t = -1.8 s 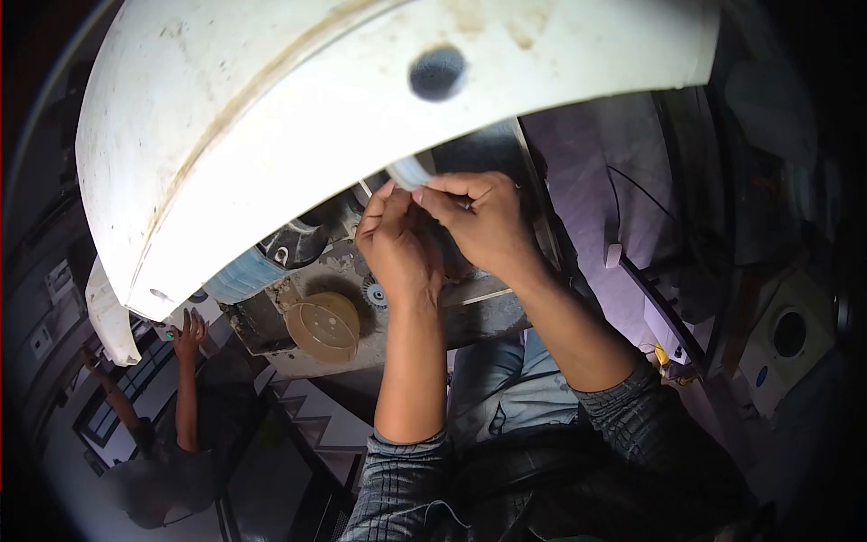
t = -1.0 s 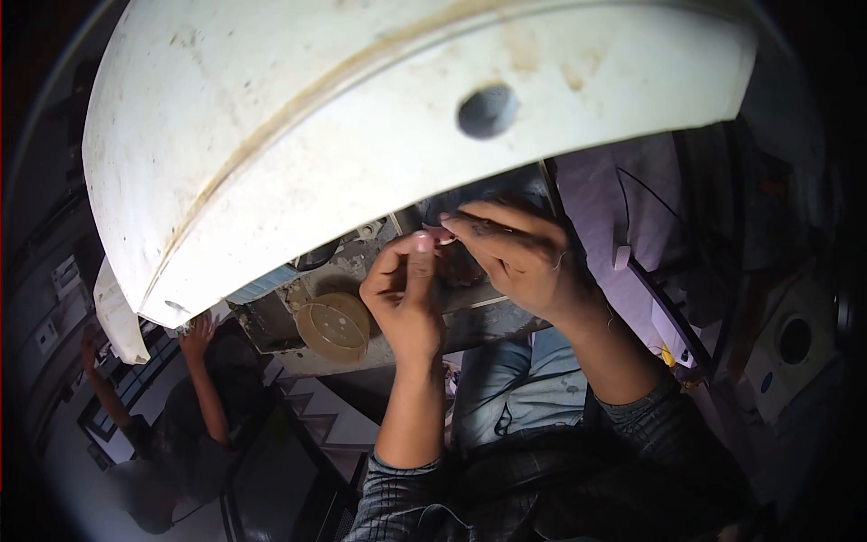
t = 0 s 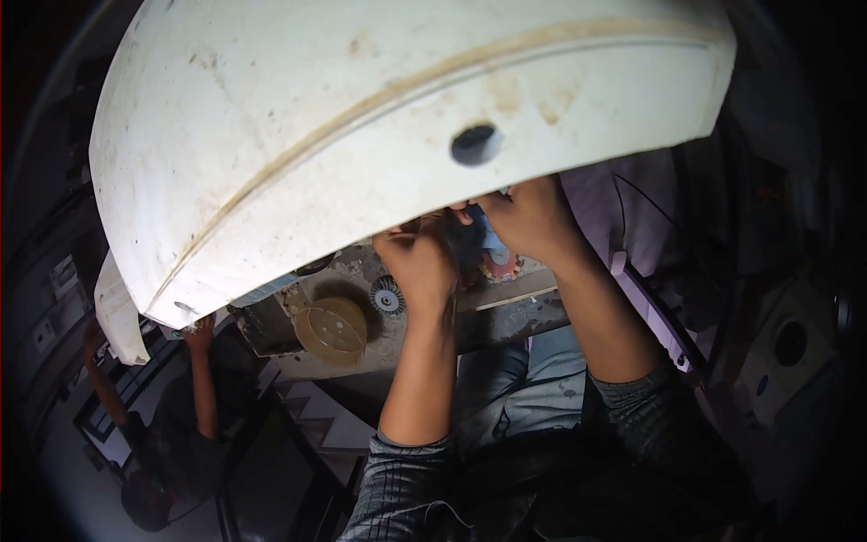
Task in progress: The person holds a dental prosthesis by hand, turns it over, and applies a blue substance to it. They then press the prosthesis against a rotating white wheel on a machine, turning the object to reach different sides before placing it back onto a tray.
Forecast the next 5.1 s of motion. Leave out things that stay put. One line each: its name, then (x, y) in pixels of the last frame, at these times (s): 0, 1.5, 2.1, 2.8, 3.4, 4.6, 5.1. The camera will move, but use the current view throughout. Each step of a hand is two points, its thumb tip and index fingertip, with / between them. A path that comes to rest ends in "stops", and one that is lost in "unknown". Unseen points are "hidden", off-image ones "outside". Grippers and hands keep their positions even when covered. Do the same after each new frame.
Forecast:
left hand: (438, 184)/(445, 176) (428, 194)/(431, 192) (419, 183)/(425, 174) (415, 182)/(424, 175) (416, 189)/(427, 179) (412, 186)/(420, 175) (401, 213)/(411, 215)
right hand: (466, 171)/(454, 176) (469, 191)/(460, 177) (457, 188)/(455, 180) (444, 192)/(440, 186) (440, 194)/(439, 187) (440, 193)/(439, 186) (443, 223)/(442, 208)

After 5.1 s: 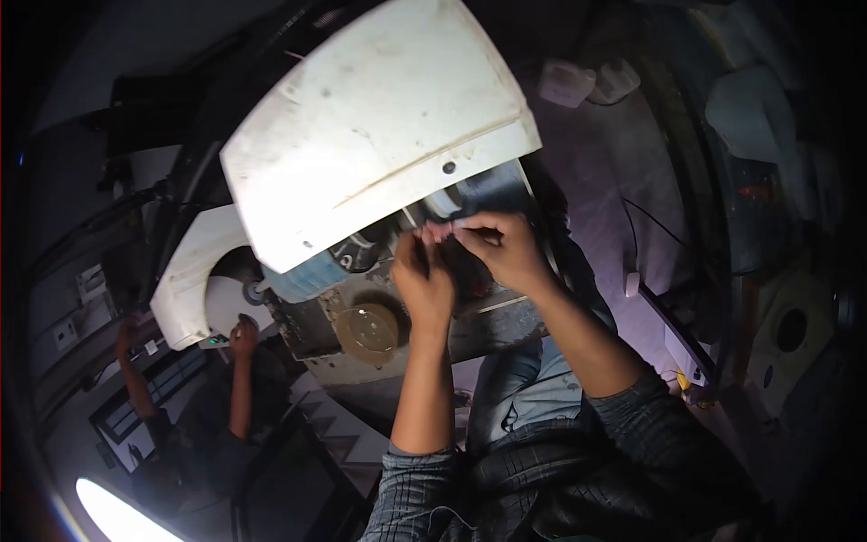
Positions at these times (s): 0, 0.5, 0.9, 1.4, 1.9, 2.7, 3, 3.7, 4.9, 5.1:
pink dental prosthesis: (439, 230) (356, 392) (307, 472) (312, 506) (328, 489) (321, 483) (325, 471) (325, 458) (351, 425) (354, 425)
blue polishing compound block: (488, 257) (488, 257) (488, 257) (488, 257) (488, 257) (469, 222) (453, 233) (455, 242) (489, 260) (488, 264)
left hand: (426, 229)/(433, 232) (336, 398)/(340, 396) (289, 474)/(305, 465) (292, 502)/(294, 494) (323, 492)/(318, 484) (298, 478)/(311, 471) (303, 466)/(313, 459) (306, 454)/(326, 453) (330, 425)/(343, 409) (336, 425)/(352, 414)
right hand: (458, 237)/(457, 226) (500, 252)/(490, 220) (505, 250)/(488, 214) (510, 249)/(490, 214) (511, 250)/(491, 214) (460, 216)/(489, 185) (449, 220)/(482, 193) (462, 224)/(479, 187) (510, 224)/(488, 185) (506, 223)/(489, 185)

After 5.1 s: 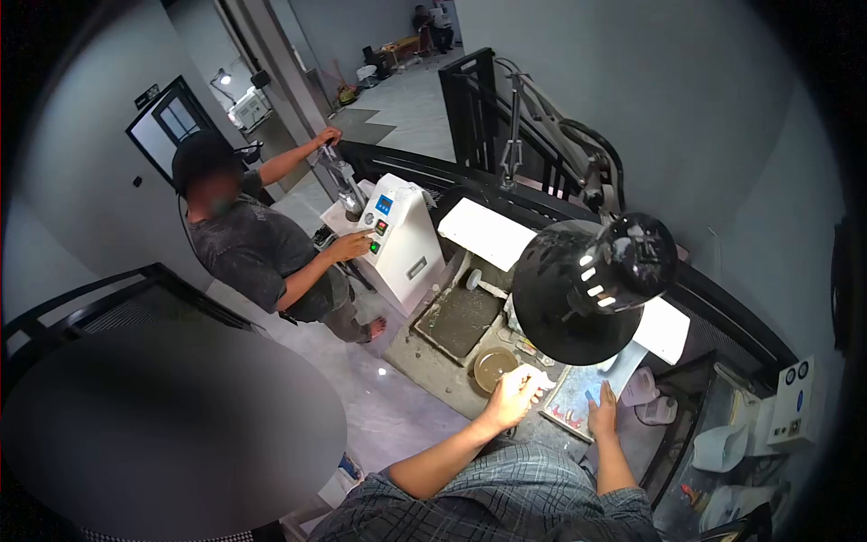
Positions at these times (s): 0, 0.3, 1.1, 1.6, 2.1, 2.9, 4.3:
pink dental prosthesis: (545, 382) (547, 388) hidden hidden (565, 381) (587, 371) (588, 371)
blue polishing compound block: (591, 398) (596, 398) (614, 396) stops
left hand: (541, 373)/(548, 378) (549, 385)/(551, 384) (501, 371)/(498, 363) (489, 368)/(489, 364) (560, 371)/(558, 375) (589, 360)/(589, 367) (591, 362)/(595, 367)
right hand: (591, 399)/(604, 378) (588, 389)/(592, 386) (591, 416)/(597, 410) (583, 406)/(587, 387) (573, 383)/(569, 382) (592, 369)/(590, 371) (593, 370)/(591, 373)

